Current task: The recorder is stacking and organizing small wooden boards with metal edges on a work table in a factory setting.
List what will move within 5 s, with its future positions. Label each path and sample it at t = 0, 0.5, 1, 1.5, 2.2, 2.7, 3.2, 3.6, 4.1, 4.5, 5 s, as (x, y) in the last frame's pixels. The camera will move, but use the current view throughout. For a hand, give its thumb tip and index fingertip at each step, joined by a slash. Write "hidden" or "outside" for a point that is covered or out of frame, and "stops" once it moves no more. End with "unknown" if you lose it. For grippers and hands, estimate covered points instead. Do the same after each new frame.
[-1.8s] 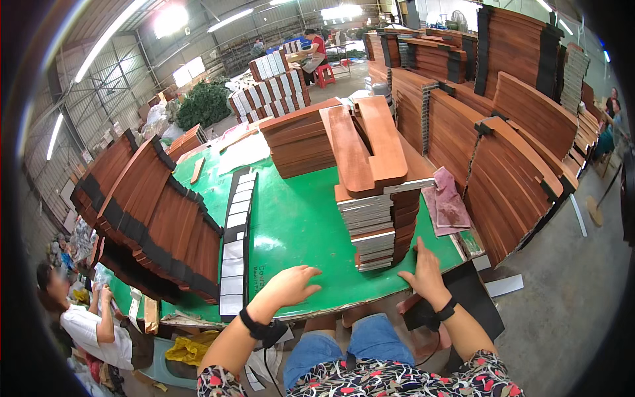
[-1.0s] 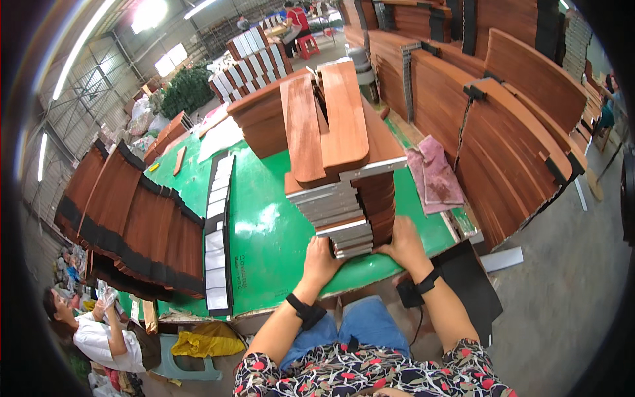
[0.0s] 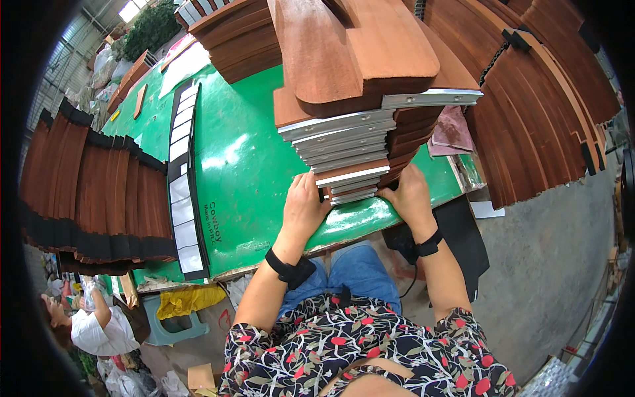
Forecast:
stack of brown wooden boards with metal ends: (335, 127) (325, 128) (332, 121) (342, 116) (330, 97) stops
single curved wooden board with metal end: (316, 42) (309, 48) (318, 46) (329, 49) (300, 27) (300, 27) outside outside (312, 8) (309, 28) (309, 28)
tall stack of notched wooden boards: (407, 81) (386, 82) (401, 81) (410, 80) (419, 69) (407, 60) stops
left hand: (329, 202)/(314, 177) (347, 202)/(326, 192) (338, 202)/(325, 176) (330, 202)/(323, 177) (294, 220)/(288, 184) (272, 281)/(271, 253) (229, 295)/(221, 270) (190, 366)/(177, 344) outside/(164, 392) outside/(147, 388) (134, 373)/(126, 360)
right hand: (380, 192)/(395, 177) (380, 194)/(394, 165) (381, 192)/(397, 174) (387, 190)/(405, 175) (402, 188)/(417, 166) (318, 154)/(387, 58) (401, 32)/outside (385, 52)/(343, 11) (420, 95)/(367, 55) (357, 174)/(314, 143) (399, 319)/(394, 311)

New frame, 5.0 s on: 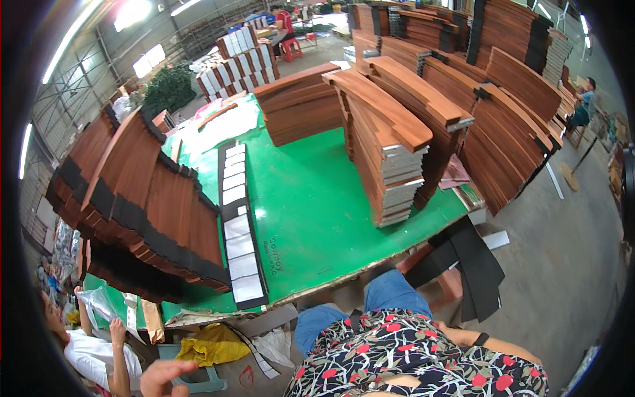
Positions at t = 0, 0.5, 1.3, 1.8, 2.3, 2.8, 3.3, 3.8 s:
single curved wooden board with metal end: (384, 104) (384, 104) (384, 104) (384, 104) (384, 104) (384, 104) (384, 96) (394, 91)
left hand: (183, 386)/(178, 368) (219, 349)/(222, 331) (394, 247)/(405, 238) (362, 189)/(367, 181) (363, 237)/(370, 228) (311, 217)/(314, 208) (344, 214)/(345, 208) (316, 193)/(321, 178)
right hand: (435, 343)/(429, 337) (452, 372)/(445, 368) (454, 347)/(445, 348) (336, 291)/(324, 251) (314, 316)/(294, 282) (391, 229)/(385, 188) (433, 140)/(427, 114) (511, 88)/(499, 68)

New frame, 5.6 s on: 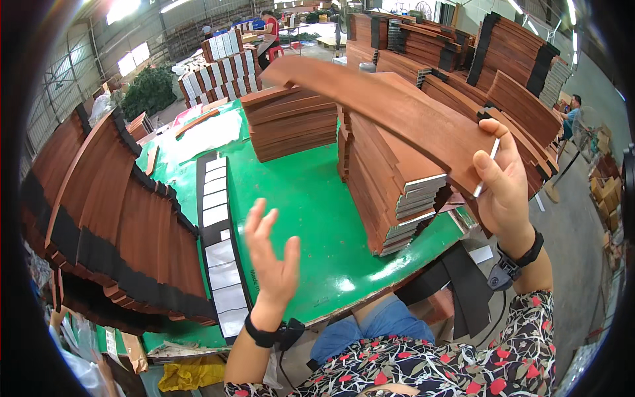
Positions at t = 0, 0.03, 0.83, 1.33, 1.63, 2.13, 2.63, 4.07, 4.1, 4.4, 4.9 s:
stack of brown wooden boards with metal ends: (384, 174) (384, 174) (384, 174) (384, 174) (388, 175) (387, 168) (371, 188) (369, 189) (371, 189) (373, 188) (354, 190)
single curved wooden board with metal end: (387, 106) (393, 103) (410, 129) (422, 131) (414, 136) (418, 136) (401, 147) (390, 139) (391, 139) (390, 138) (353, 139)
left hand: (291, 237)/(273, 212) (303, 236)/(287, 212) (378, 247)/(369, 226) (376, 245)/(364, 228) (367, 235)/(362, 228) (380, 233)/(364, 225) (393, 251)/(365, 247) (295, 213)/(280, 205) (296, 213)/(282, 204) (305, 212)/(292, 206) (296, 240)/(288, 235)
right hand: (476, 154)/(474, 122) (475, 154)/(474, 124) (443, 175)/(458, 141) (447, 236)/(445, 216) (419, 226)/(404, 226) (415, 220)/(399, 217) (408, 207)/(394, 204) (436, 263)/(414, 256) (433, 263)/(411, 256) (428, 260)/(408, 251) (432, 231)/(408, 230)

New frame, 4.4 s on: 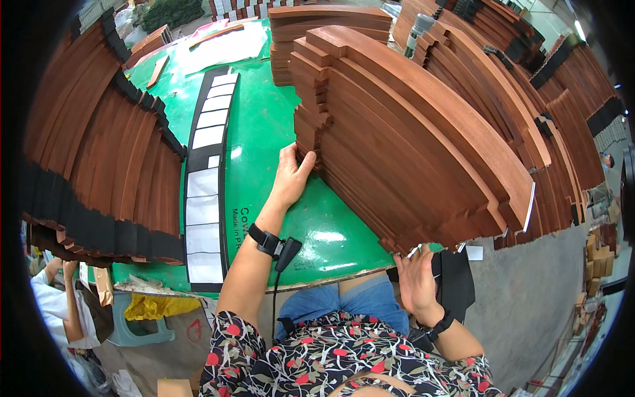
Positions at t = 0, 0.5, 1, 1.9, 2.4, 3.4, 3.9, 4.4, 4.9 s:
stack of brown wooden boards with metal ends: (400, 151) (377, 147) (354, 161) (356, 169) (368, 165) (359, 173) stops
single curved wooden board with metal end: (442, 102) (398, 87) (356, 98) (359, 130) (401, 120) (387, 137) stops
left hand: (312, 154)/(300, 143) (294, 185)/(287, 176) (273, 241)/(269, 224) (243, 311)/(198, 219) (319, 290)/(223, 191) (341, 271)/(261, 172) (184, 196)/(192, 182) (193, 240)/(195, 224) (233, 290)/(230, 282)
right hand: (432, 253)/(413, 233) (447, 222)/(420, 209) (440, 182)/(422, 171) (433, 156)/(429, 143) (442, 140)/(481, 118) (472, 102)/(481, 83) (285, 313)/(266, 301) (260, 333)/(248, 323) (280, 356)/(277, 343)

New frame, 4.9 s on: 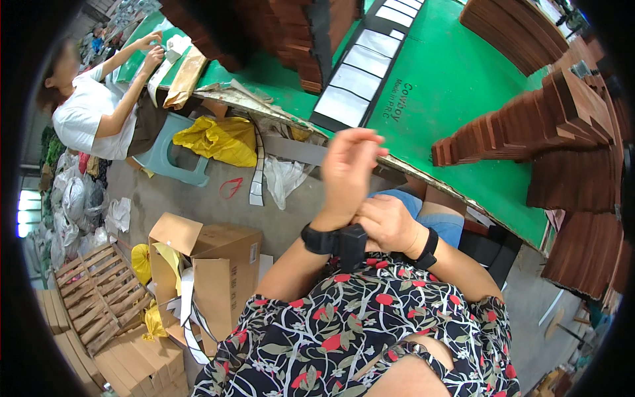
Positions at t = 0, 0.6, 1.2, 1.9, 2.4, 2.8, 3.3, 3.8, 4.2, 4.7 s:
stack of brown wooden boards with metal ends: (526, 127) (526, 127) (526, 127) (526, 127) (526, 127) (526, 127) (525, 118) (522, 124) (514, 128) (508, 131)
single curved wooden board with metal end: (590, 107) (590, 107) (590, 107) (590, 107) (590, 107) (590, 107) (567, 103) (552, 118) (538, 124) (526, 127)
left hand: (369, 141)/(371, 133) (294, 253)/(295, 239) (296, 294)/(308, 274) (321, 252)/(335, 241) (302, 246)/(314, 242) (345, 192)/(352, 192) (433, 122)/(439, 111) (461, 162)/(461, 161) (490, 76)/(480, 80) (603, 198)/(591, 114)
right hand: (352, 241)/(361, 225) (383, 243)/(387, 235) (427, 318)/(420, 312) (410, 337)/(402, 330) (397, 346)/(389, 335) (464, 294)/(460, 285) (504, 158)/(500, 157) (501, 151)/(495, 145) (501, 151)/(499, 141) (490, 153)/(488, 148)

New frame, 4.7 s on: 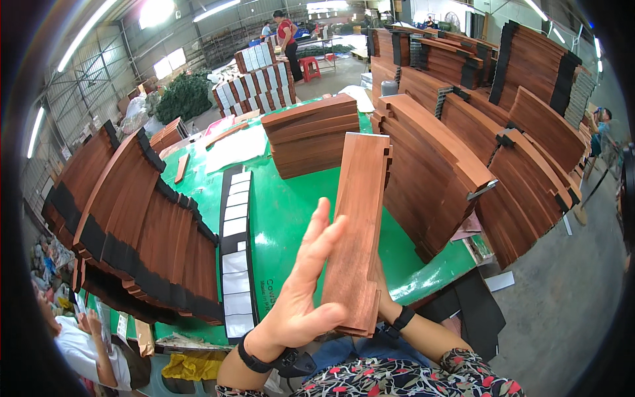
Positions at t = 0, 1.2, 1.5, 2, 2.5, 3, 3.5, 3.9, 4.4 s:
stack of brown wooden boards with metal ends: (361, 233) (291, 260) (281, 273) (281, 279) (292, 283) (304, 279) (337, 279) stops
single curved wooden board with metal end: (357, 230) (234, 241) (224, 263) (227, 276) (233, 282) (244, 281) (276, 280) stops
left hand: (345, 317)/(338, 216) (221, 269)/(224, 235) (205, 288)/(218, 270) (216, 309)/(233, 293) (238, 304)/(237, 289) (253, 309)/(245, 284) (295, 322)/(272, 292) (336, 360)/(333, 322) (351, 344)/(352, 319)
right hand: (365, 260)/(369, 250) (330, 264)/(354, 242) (325, 277)/(345, 243) (338, 283)/(345, 245) (346, 295)/(361, 254) (361, 281)/(368, 244) (404, 294)/(410, 253) (338, 280)/(329, 235) (310, 243)/(302, 220)

